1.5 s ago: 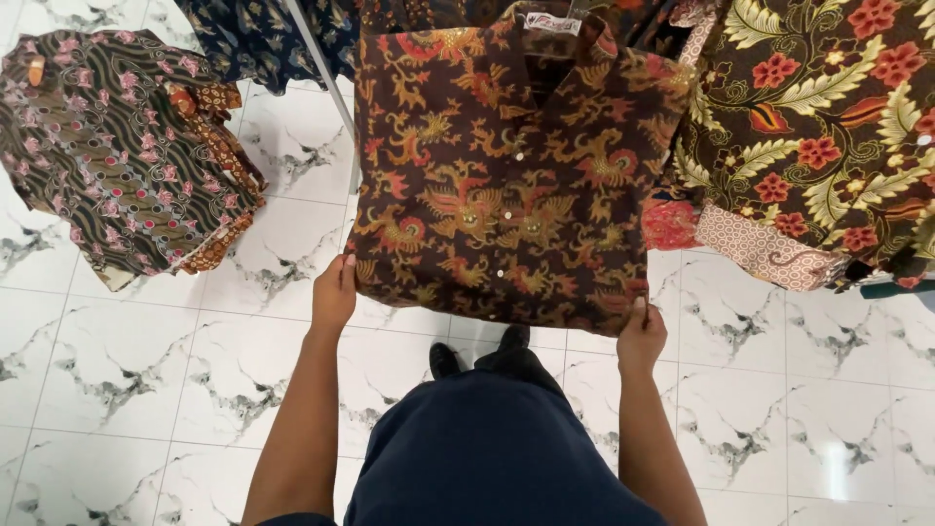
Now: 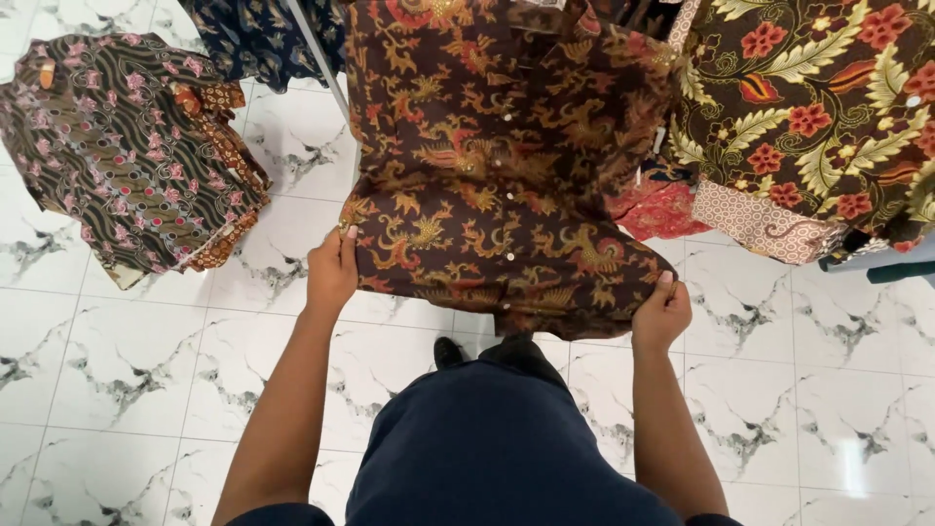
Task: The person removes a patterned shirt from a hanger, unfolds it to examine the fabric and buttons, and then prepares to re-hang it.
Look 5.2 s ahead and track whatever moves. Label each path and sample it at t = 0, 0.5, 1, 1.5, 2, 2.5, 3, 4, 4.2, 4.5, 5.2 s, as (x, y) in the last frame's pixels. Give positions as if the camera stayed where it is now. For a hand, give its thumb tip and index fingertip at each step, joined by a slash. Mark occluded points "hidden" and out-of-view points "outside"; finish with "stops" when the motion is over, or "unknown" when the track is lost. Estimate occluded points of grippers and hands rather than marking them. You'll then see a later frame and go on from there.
brown and gold batik shirt on clear hanger: (504, 172) (496, 201) (494, 187) (505, 176) (486, 185) (482, 174) (485, 139) (480, 39) (487, 9) outside outside
left hand: (350, 232)/(353, 256) (396, 341)/(379, 324) (362, 293)/(366, 305) (362, 242)/(360, 263) (385, 256)/(384, 277) (394, 238)/(392, 252) (411, 204)/(408, 205) outside outside outside outside
right hand: (667, 277)/(653, 299) (569, 356)/(584, 356) (606, 337)/(602, 350) (663, 279)/(655, 294) (583, 299)/(592, 297) (575, 241)/(585, 236) (611, 79)/(646, 57) (585, 15)/(600, 20) outside outside outside

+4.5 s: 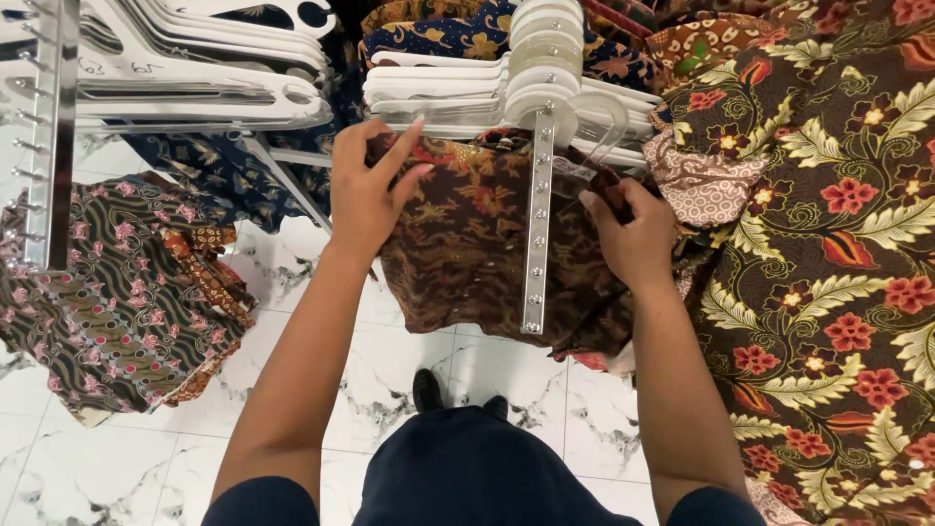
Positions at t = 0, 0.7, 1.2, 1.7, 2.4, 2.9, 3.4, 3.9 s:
brown and gold batik shirt on clear hanger: (497, 237) (497, 228) (500, 230) (517, 240) stops
white plastic hanger: hidden hidden (539, 131) (541, 131) (554, 132) (572, 127) hidden hidden
left hand: (425, 159)/(415, 122) (397, 171)/(388, 141) (430, 138)/(424, 98) (430, 153)/(433, 117) (425, 157)/(434, 126) (425, 158)/(433, 128) (434, 175)/(425, 133) (414, 270)/(408, 240)
right hand: (589, 194)/(603, 213) (559, 182)/(598, 172) (630, 172)/(647, 157) (641, 174)/(649, 161) (714, 146)/(707, 136) (704, 84)/(754, 108) unknown

